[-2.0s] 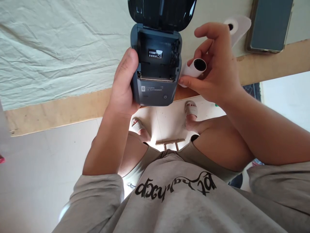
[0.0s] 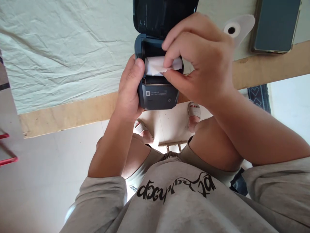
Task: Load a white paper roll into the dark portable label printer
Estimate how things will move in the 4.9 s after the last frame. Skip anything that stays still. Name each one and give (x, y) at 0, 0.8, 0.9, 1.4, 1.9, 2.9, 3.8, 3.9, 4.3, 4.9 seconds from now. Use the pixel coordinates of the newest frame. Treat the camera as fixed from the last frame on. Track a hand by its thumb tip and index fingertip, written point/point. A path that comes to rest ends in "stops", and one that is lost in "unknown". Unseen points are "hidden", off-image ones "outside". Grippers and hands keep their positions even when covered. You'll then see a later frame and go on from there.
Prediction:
dark portable label printer: (158, 71) (160, 69) (161, 71) (158, 73) (158, 74) (161, 74) (163, 70) (166, 71) (164, 74) (165, 79)
thin white paper roll with wide black core: (162, 65) (162, 74) (163, 91) (158, 95) (159, 96) (161, 95) (162, 84) (164, 77) (163, 67) (166, 77)
left hand: (143, 55)/(154, 60) (157, 90)/(148, 43) (157, 89)/(145, 42) (155, 73)/(153, 58) (151, 74)/(151, 60) (153, 72)/(153, 58) (137, 52)/(155, 56) (142, 56)/(155, 57) (145, 59)/(159, 58) (152, 66)/(164, 66)
right hand: (177, 62)/(170, 69) (221, 35)/(211, 10) (196, 52)/(188, 31) (165, 84)/(169, 38) unknown

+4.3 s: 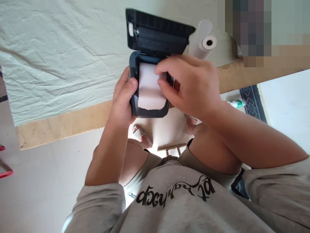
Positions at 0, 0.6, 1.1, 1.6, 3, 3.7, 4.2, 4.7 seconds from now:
dark portable label printer: (151, 84) (152, 88) (142, 81) (142, 81) (148, 83) (148, 83) (148, 83) (145, 85)
thin white paper roll with wide black core: (152, 78) (155, 86) (184, 65) (178, 72) (175, 70) stops
thick white paper roll with narrow core: (202, 47) (202, 47) (202, 47) (202, 47) (201, 62) (205, 63) (208, 48) (150, 66)
left hand: (132, 73)/(146, 70) (138, 78)/(151, 77) (118, 68)/(140, 69) (120, 69)/(141, 69) (129, 69)/(142, 73) (129, 70)/(141, 73) (127, 73)/(141, 74) (128, 74)/(138, 76)
right hand: (164, 80)/(160, 77) (161, 90)/(155, 80) (186, 73)/(168, 64) (171, 83)/(174, 67) (201, 73)/(196, 55) (205, 71)/(199, 58) (212, 59)/(211, 12) (162, 69)/(155, 68)

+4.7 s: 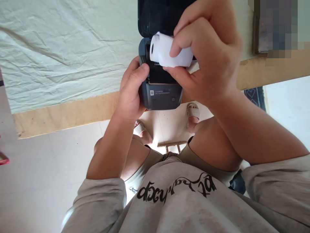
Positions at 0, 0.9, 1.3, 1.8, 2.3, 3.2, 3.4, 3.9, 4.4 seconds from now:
dark portable label printer: (161, 74) (166, 76) (165, 71) (163, 76) (166, 70) (154, 78) (156, 74) (154, 73) (157, 69)
thick white paper roll with narrow core: (170, 51) (169, 78) (169, 91) (165, 100) (171, 95) (157, 76) (154, 72) (168, 74) (243, 29)
left hand: (144, 58)/(154, 63) (165, 93)/(158, 42) (168, 96)/(151, 33) (155, 72)/(161, 59) (140, 54)/(168, 49) (139, 54)/(149, 65) (137, 55)/(148, 63) (143, 49)/(153, 59) (139, 47)/(152, 60)
right hand: (183, 56)/(174, 55) (206, 46)/outside (180, 79)/(178, 76) (181, 84)/(173, 67) (181, 85)/(177, 65) unknown

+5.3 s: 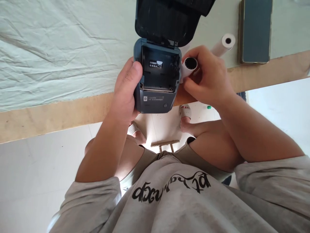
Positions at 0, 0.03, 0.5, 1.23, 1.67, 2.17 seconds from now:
thin white paper roll with wide black core: (188, 67) (188, 68) (188, 77) (190, 73) (199, 66) (171, 58)
left hand: (139, 57)/(154, 60) (139, 57)/(155, 61) (141, 60)/(152, 67) (139, 62)/(151, 69) (139, 62)/(152, 65) (151, 74)/(153, 64)
right hand: (186, 82)/(183, 67) (186, 83)/(182, 69) (184, 87)/(182, 72) (187, 85)/(182, 69) (200, 71)/(195, 46) (171, 75)/(177, 56)

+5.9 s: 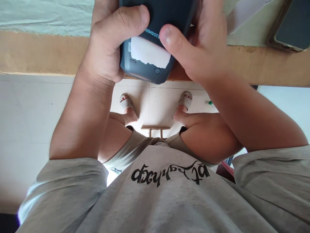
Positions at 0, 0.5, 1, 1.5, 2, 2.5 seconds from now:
dark portable label printer: hidden (192, 10) (186, 1) outside outside outside
thin white paper roll with wide black core: hidden (183, 48) (181, 49) (183, 42) (194, 18) outside

